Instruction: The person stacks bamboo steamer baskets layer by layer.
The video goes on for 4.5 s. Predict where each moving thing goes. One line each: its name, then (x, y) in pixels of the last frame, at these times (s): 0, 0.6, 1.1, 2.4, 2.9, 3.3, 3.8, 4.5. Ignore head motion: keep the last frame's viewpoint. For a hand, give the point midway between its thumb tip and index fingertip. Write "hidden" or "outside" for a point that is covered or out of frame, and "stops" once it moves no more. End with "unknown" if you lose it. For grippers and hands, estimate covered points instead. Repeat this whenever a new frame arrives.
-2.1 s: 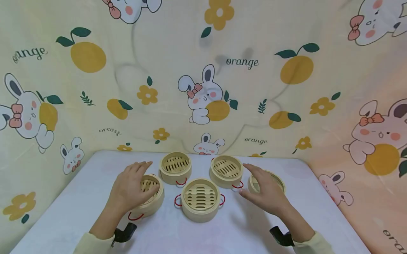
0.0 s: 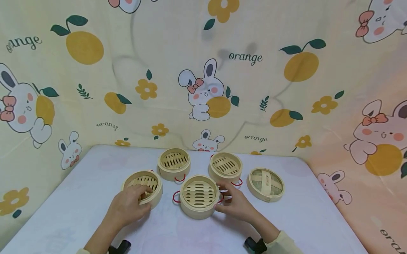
bamboo steamer basket with red handles: (142, 190) (143, 189) (139, 185) (168, 174) (177, 178) (184, 181) (191, 181) (197, 184)
left hand: (154, 198) (155, 197) (149, 190) (167, 190) (174, 193) (181, 195) (189, 195) (196, 198)

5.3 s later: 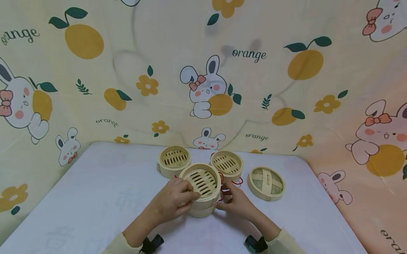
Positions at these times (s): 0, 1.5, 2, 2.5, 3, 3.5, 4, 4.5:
left hand: (200, 199) (200, 198) (201, 199) (198, 195) (182, 178) (174, 173) (175, 167) (176, 169)
right hand: (219, 191) (219, 191) (219, 192) (221, 191) (226, 183) (219, 185) stops

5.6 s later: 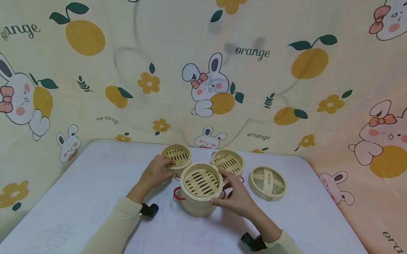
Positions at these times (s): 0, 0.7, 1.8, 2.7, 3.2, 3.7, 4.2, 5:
bamboo steamer basket with red handles: (177, 159) (176, 159) (173, 154) (171, 148) (175, 152) (185, 160) (192, 165) (199, 172)
left hand: (177, 169) (178, 169) (176, 165) (176, 158) (178, 163) (188, 173) (193, 178) (199, 185)

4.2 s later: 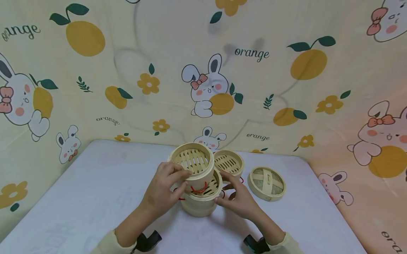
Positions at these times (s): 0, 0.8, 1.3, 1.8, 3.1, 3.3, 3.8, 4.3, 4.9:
bamboo steamer basket with red handles: (192, 165) (198, 172) (200, 173) (201, 175) stops
left hand: (193, 178) (199, 185) (200, 187) (202, 189) (205, 190) (204, 189) (195, 177) (194, 173) (196, 173)
right hand: (220, 184) (220, 184) (219, 184) (220, 185) (219, 185) (220, 185) (231, 182) (232, 175) (229, 173)

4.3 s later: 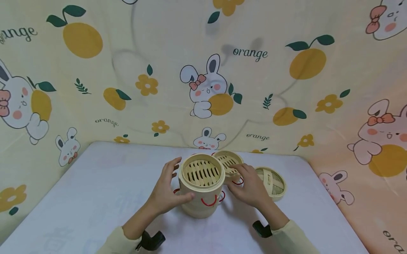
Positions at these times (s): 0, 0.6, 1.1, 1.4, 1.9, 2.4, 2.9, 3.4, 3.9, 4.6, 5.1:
bamboo steamer basket with red handles: (230, 165) (229, 165) (229, 165) (229, 165) (231, 162) (233, 154) (233, 150) (233, 144) (225, 145) (209, 155) (206, 162)
right hand: (232, 175) (229, 173) (228, 175) (228, 174) (233, 169) (237, 164) (240, 158) (241, 154) (238, 157) (225, 168) (220, 173)

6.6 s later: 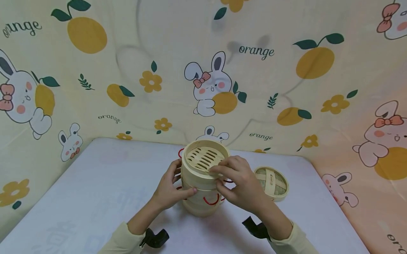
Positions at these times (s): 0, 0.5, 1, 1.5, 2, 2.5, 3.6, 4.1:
left hand: (195, 173) (195, 172) (195, 172) (193, 171) (183, 159) (191, 160) (197, 161) (198, 162)
right hand: (217, 176) (215, 177) (215, 178) (230, 168) (256, 169) (261, 177) (263, 189) (262, 192)

